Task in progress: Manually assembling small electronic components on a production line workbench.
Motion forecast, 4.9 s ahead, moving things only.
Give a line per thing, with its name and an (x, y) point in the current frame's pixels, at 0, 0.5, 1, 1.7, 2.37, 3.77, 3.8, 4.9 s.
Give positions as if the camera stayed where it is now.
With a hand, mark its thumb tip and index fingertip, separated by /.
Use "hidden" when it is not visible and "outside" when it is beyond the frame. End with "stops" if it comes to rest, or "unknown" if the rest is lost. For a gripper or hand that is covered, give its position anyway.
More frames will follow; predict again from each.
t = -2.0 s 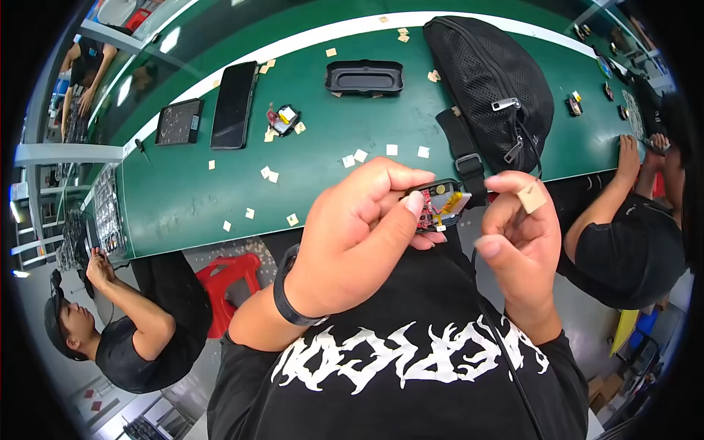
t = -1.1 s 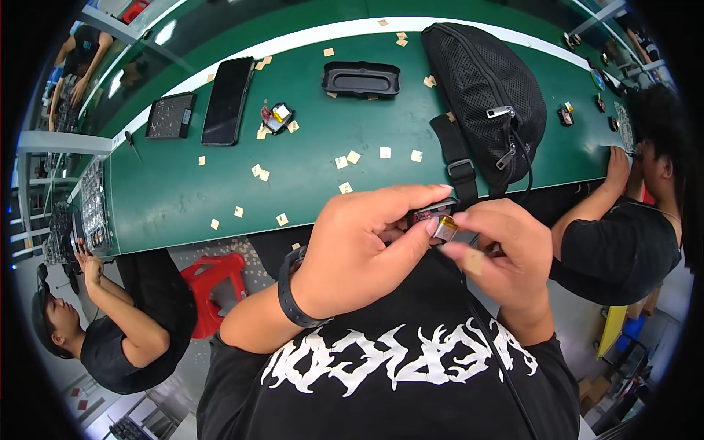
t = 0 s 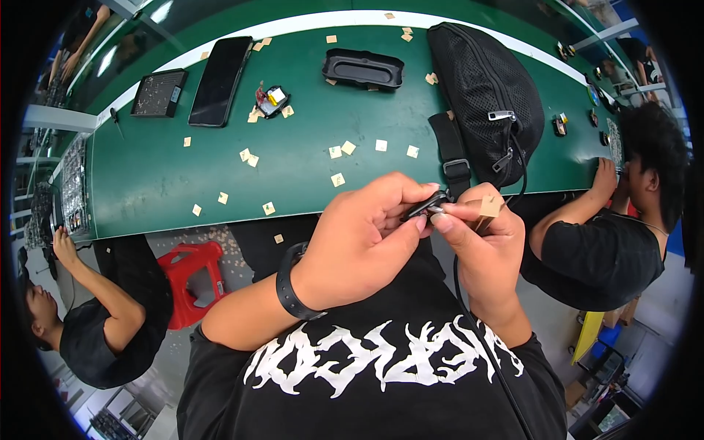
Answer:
black smartwatch housing with battery and circuit board: (426, 206) (417, 223) (404, 223) (389, 239) (371, 223) (123, 175) (121, 175) (108, 166)
black smartwatch housing with battery and circuit board: (272, 100) (272, 100) (272, 100) (272, 100) (272, 100) (278, 103) (278, 104) (269, 181)
metal tweezers: (482, 224) (457, 269) (453, 266) (464, 279) (399, 300) hidden hidden (322, 239)
small beige square of backing paper: (489, 208) (441, 279) (441, 285) (439, 292) hidden hidden hidden hidden
left hand: (419, 224)/(433, 195) (417, 235)/(430, 207) (403, 223)/(419, 201) (378, 243)/(413, 211) (368, 239)/(391, 195) (115, 178)/(118, 172) (115, 176)/(118, 172) (267, 185)/(310, 166)
right hand: (439, 223)/(442, 209) (428, 235)/(441, 214) (423, 263)/(427, 218) (417, 293)/(489, 267) (408, 257)/(393, 241) (281, 126)/(297, 90) (281, 126)/(296, 90) (314, 201)/(292, 173)

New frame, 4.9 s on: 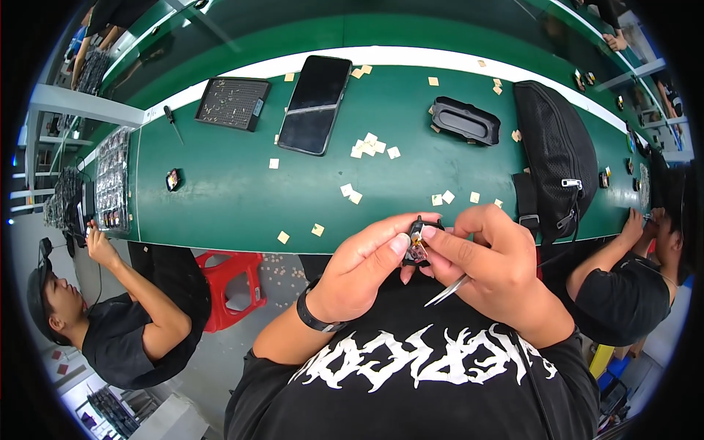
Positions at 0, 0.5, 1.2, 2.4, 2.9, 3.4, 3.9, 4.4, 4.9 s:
black smartwatch housing with battery and circuit board: (418, 242) (434, 248) (440, 259) (453, 257) (452, 253) (448, 257) (458, 279) (465, 290) (464, 288)
metal tweezers: (449, 290) (462, 283) (463, 302) (515, 254) (511, 263) (501, 279) (503, 317) (509, 329) (510, 330)
left hand: (397, 236)/(427, 218) (414, 244)/(442, 221) (418, 253)/(442, 229) (434, 268)/(443, 227) (442, 276)/(442, 231) (439, 276)/(436, 236) (442, 289)/(453, 260) (445, 299)/(463, 280) (447, 304)/(463, 255)
right hand: (436, 254)/(431, 233) (448, 256)/(446, 234) (449, 283)/(443, 258) (469, 262)/(460, 262) (466, 259)/(461, 254) (465, 271)/(473, 257) (464, 291)/(474, 280) (467, 300)/(478, 293) (467, 304)/(472, 303)

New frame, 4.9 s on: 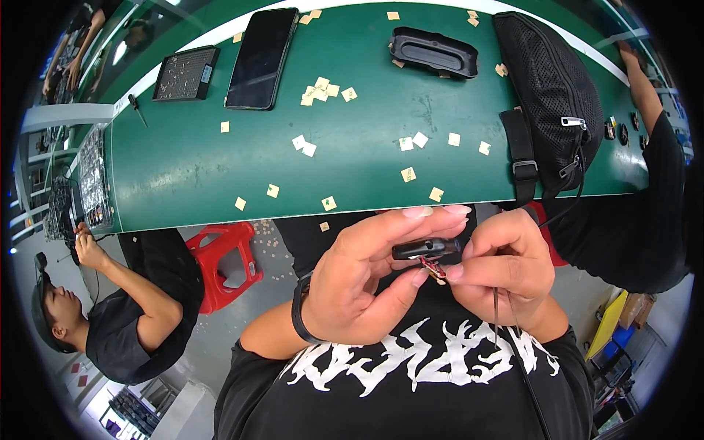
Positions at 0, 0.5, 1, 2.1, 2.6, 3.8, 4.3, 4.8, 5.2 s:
black smartwatch housing with battery and circuit board: (428, 252) (434, 241) (425, 249) (424, 258) (437, 250) (405, 240) (403, 236) (400, 233) (398, 232)
metal tweezers: (503, 308) (479, 313) (479, 314) (492, 305) (492, 308) (443, 255) (441, 249) (438, 244) (433, 246)
left hand: (418, 274)/(423, 205) (426, 271)/(430, 267) (425, 269)/(426, 269) (432, 281)/(416, 273) (431, 281)/(431, 262) (412, 272)/(379, 237) (411, 267)/(375, 230) (408, 263)/(370, 228) (407, 263)/(371, 229)
right hand: (447, 272)/(449, 272) (449, 260)/(442, 254) (456, 271)/(461, 264) (452, 267)/(459, 257) (454, 261)/(463, 255) (475, 275)/(475, 245) (472, 277)/(473, 240) (470, 275)/(470, 236) (470, 266)/(469, 238)

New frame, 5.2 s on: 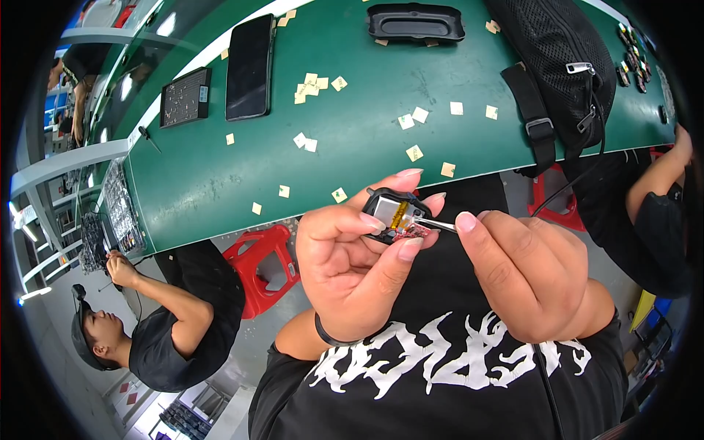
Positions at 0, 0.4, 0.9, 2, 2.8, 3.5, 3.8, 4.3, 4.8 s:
black smartwatch housing with battery and circuit board: (396, 216) (397, 218) (392, 216) (393, 217) (391, 235) (391, 239) (388, 240) (392, 245) (394, 247)
metal tweezers: (441, 225) (441, 222) (441, 224) (432, 220) (429, 233) (431, 235) stops
left hand: (411, 247)/(366, 216) (414, 246)/(367, 221) (408, 243)/(363, 214) (405, 241)/(362, 217) (412, 254)/(357, 247) (412, 258)/(362, 251) (408, 260)/(358, 256) (408, 268)/(358, 260) (419, 274)/(360, 257)
right hand: (487, 244)/(477, 213) (488, 248)/(475, 212) (487, 245)/(477, 213) (482, 251)/(467, 211) (481, 260)/(471, 225) (484, 266)/(473, 229) (485, 265)/(476, 230) (480, 255)/(475, 230) (486, 258)/(474, 232)

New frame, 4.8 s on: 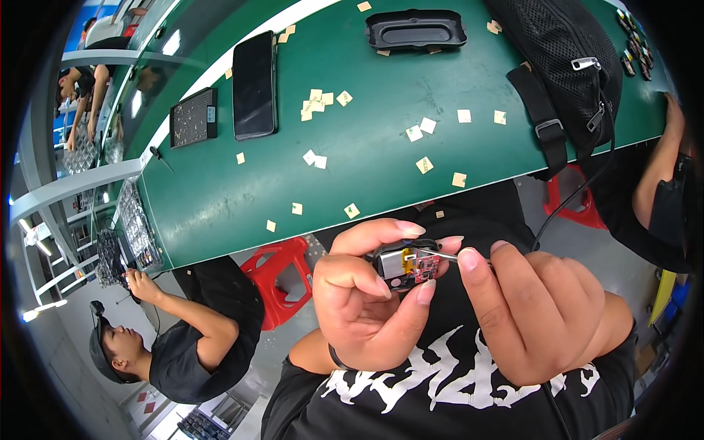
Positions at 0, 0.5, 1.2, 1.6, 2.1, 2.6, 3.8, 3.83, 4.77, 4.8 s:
black smartwatch housing with battery and circuit board: (406, 264) (412, 264) (435, 275) (433, 272) (442, 273) stops
metal tweezers: (443, 255) (453, 252) (472, 254) (476, 251) (476, 253) (482, 259) (485, 259) (485, 259) (491, 256) (490, 256)
left hand: (432, 289)/(372, 276) (432, 285)/(383, 280) (458, 311)/(412, 233) (459, 313)/(409, 239) (456, 311)/(422, 242) (455, 313)/(429, 244) stops

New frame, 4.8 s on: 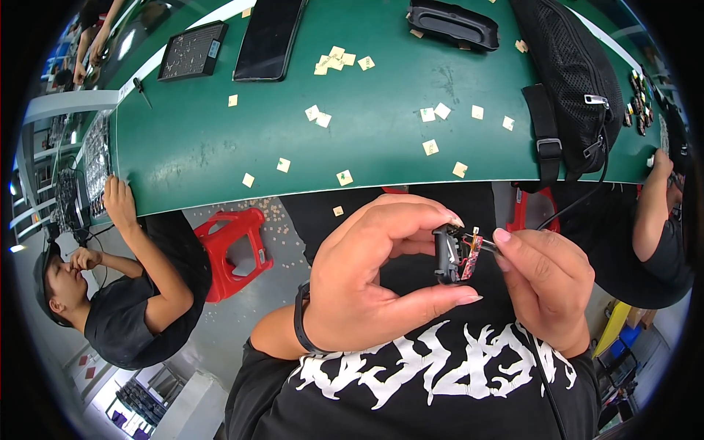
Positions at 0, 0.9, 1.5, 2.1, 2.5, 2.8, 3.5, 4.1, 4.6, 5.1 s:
black smartwatch housing with battery and circuit board: (452, 254) (451, 251) (453, 252) (453, 254) (452, 253) (448, 249) (441, 222) (448, 223) (462, 222) (474, 222)
metal tweezers: (488, 245) (488, 245) (486, 244) (482, 244) (481, 244) (480, 246) (478, 230) (488, 213) (504, 211) (488, 279)
left hand: (454, 300)/(446, 214) (455, 296)/(441, 213) (459, 298)/(445, 218) (456, 297)/(448, 217) (451, 294)/(448, 217) (455, 295)/(445, 213) (460, 236)/(448, 194) (456, 247)/(456, 184) (462, 244)/(463, 204) (476, 246)/(480, 202)
right hand: (502, 258)/(501, 231) (498, 258)/(499, 230) (500, 256)/(496, 232) (497, 255)/(494, 231) (505, 261)/(499, 233) (508, 271)/(500, 236) (510, 258)/(508, 230) (470, 243)/(471, 214) (481, 240)/(482, 231) (488, 257)/(494, 237)

